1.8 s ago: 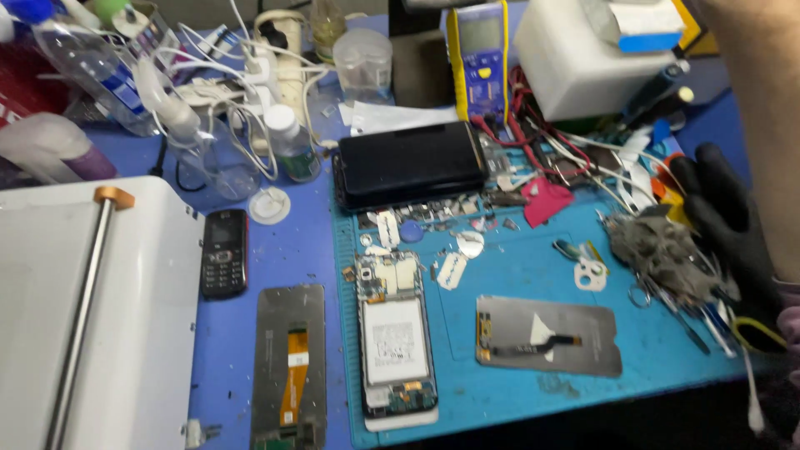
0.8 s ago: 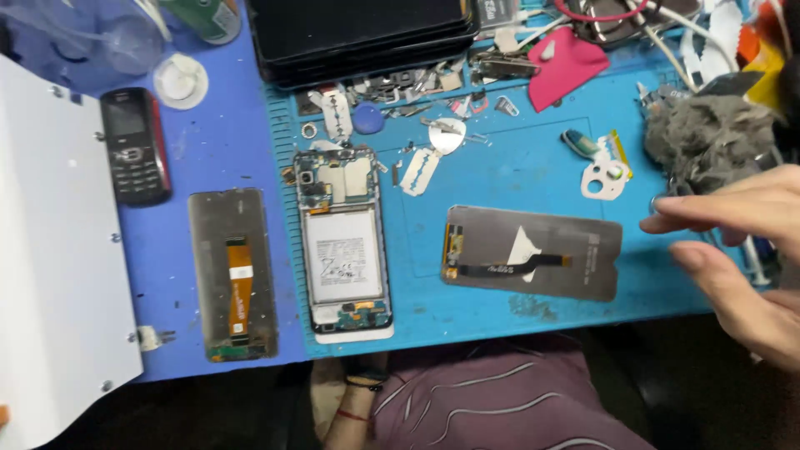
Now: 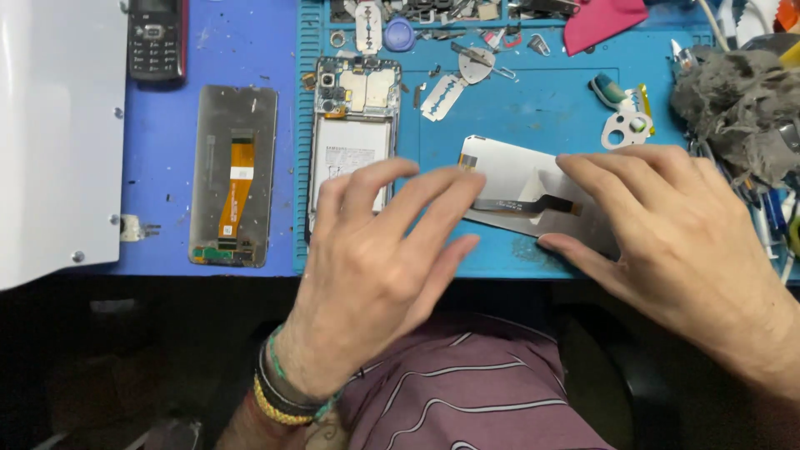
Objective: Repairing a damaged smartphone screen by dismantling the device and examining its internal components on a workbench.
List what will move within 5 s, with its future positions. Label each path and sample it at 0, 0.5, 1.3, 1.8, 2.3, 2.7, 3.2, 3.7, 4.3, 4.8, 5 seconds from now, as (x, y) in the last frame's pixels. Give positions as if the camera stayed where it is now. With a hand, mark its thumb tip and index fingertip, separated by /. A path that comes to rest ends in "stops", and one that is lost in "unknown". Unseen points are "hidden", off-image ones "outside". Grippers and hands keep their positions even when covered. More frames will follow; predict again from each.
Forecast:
cracked black smartphone display panel: (538, 200) (566, 184) (620, 234) (610, 208) (596, 238) (585, 246) (584, 240) (584, 264) (575, 270) (586, 237) (586, 236)
left hand: (461, 236)/(474, 180) (481, 217)/(511, 113) (553, 296)/(581, 302) (586, 364)/(569, 297) (537, 228)/(537, 189) (527, 221)/(544, 181) (533, 239)/(552, 198) (540, 251)/(560, 210) (538, 248)/(560, 214) (535, 237)/(551, 195) (530, 233)/(549, 190)
right hand: (554, 241)/(569, 159) (553, 261)/(575, 150) (692, 243)/(761, 185) (632, 215)/(649, 158) (652, 198)/(650, 167) (663, 182)/(640, 183) (661, 175)/(641, 182) (629, 181)/(621, 183) (630, 186)/(628, 189) (646, 192)/(644, 188) (647, 179)/(637, 189)

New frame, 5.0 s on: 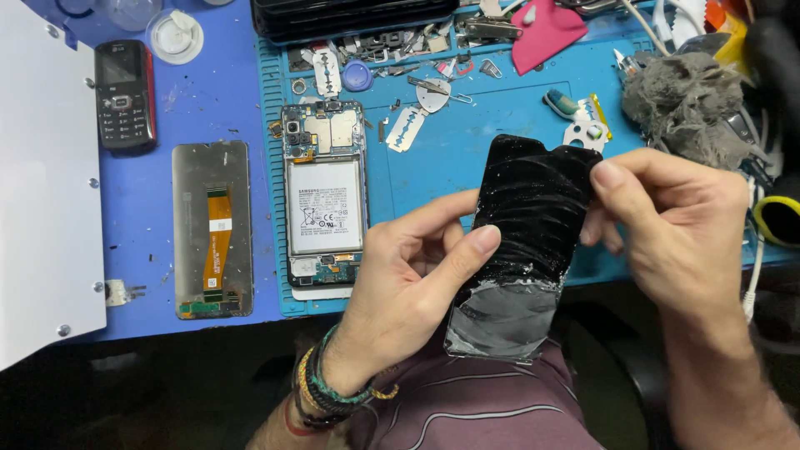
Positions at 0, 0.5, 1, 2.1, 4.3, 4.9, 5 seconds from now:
cracked black smartphone display panel: (522, 247) (520, 249) (517, 253) (556, 194) (528, 191) (533, 184) (534, 184)
left hand: (486, 244)/(500, 200) (487, 244)/(499, 200) (487, 244)/(503, 202) (469, 214)/(487, 176) (474, 225)/(481, 180) (475, 220)/(487, 180) (474, 218)/(485, 178)
right hand: (596, 177)/(589, 187) (587, 179)/(587, 192) (596, 182)/(588, 161) (656, 130)/(639, 147) unknown

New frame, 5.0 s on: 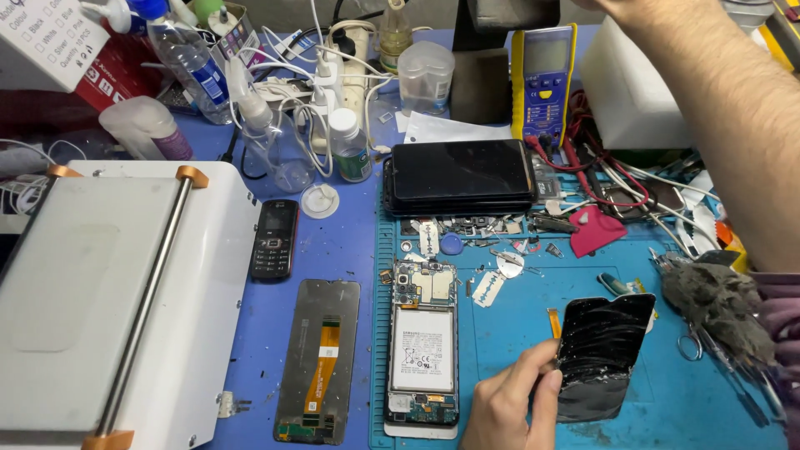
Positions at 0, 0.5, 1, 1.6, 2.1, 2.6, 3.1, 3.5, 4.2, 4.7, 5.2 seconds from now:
cracked black smartphone display panel: (600, 357) (592, 331) (596, 334) (598, 345) (584, 330) (589, 320) (590, 317) (590, 315) (602, 322) (607, 318) (605, 314)
left hand: (549, 380)/(558, 346) (549, 361)/(552, 323) (559, 365)/(557, 327) (564, 352)/(567, 298) (558, 331)/(558, 294) (559, 313)/(566, 292) (574, 342)/(563, 290) (574, 311)/(566, 266) (587, 319)/(585, 278) (589, 319)/(584, 276) (588, 317)/(578, 272)

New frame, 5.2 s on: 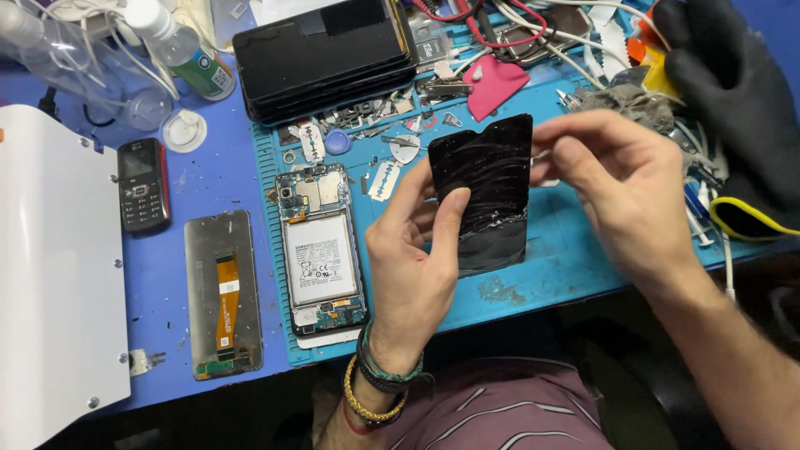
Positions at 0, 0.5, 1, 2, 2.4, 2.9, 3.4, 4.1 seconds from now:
left hand: (466, 204)/(448, 155) (467, 204)/(451, 156) (465, 205)/(452, 161) (464, 204)/(449, 158) (469, 204)/(456, 153) (462, 206)/(452, 156) (458, 204)/(451, 152) (468, 166)/(444, 118)
right hand: (558, 150)/(540, 134) (534, 200)/(520, 162) (529, 219)/(519, 182) (532, 125)/(516, 125) (494, 143)/(492, 137) (496, 140)/(492, 125) (513, 116)/(489, 120) (506, 158)/(507, 126)

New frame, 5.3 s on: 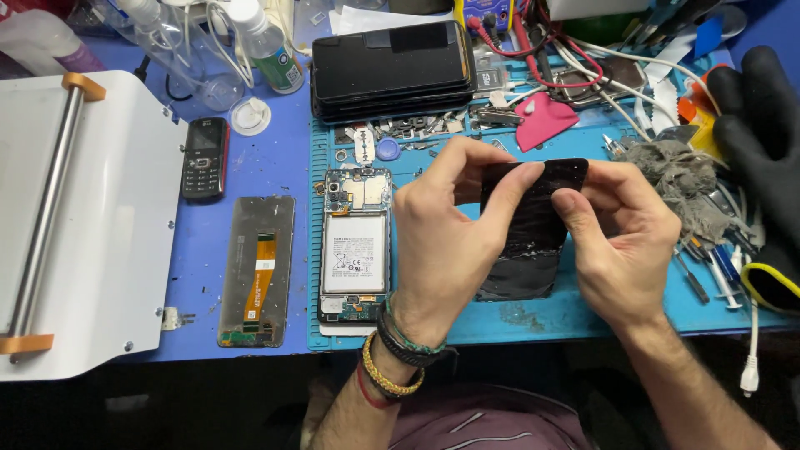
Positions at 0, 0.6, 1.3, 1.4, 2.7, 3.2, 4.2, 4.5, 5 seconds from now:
cracked black smartphone display panel: (528, 230) (529, 231) (530, 232) (528, 232) (533, 235) (530, 240) (550, 225) stops
left hand: (531, 175)/(512, 173) (543, 214)/(511, 152) (501, 171)/(508, 167) (485, 159)/(499, 178) (494, 243)/(501, 194) (486, 228)/(491, 215) (507, 227)/(509, 208) (519, 232)/(519, 207) (515, 208)/(524, 200)
right hand: (559, 202)/(570, 170) (557, 204)/(570, 174) (558, 205)/(569, 174) (557, 205)/(569, 175) (567, 208)/(581, 180) (564, 214)/(579, 183) (583, 199)/(605, 171) (593, 196)/(606, 166) (586, 200)/(605, 173)

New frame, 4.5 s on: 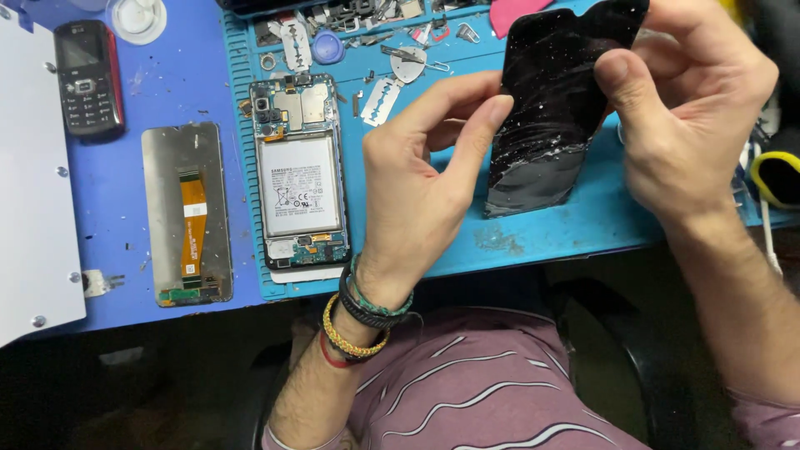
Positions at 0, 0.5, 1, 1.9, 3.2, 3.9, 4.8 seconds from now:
left hand: (505, 117)/(505, 82) (499, 82)/(512, 70) (508, 118)/(489, 25) (496, 132)/(497, 98) (533, 119)/(536, 69) (474, 145)/(481, 103) (568, 315)/(590, 312)
right hand: (600, 62)/(621, 16) (591, 70)/(619, 26) (586, 68)/(614, 20) (578, 75)/(613, 25) (590, 79)/(614, 17) (587, 80)/(614, 17) (590, 75)/(616, 8)

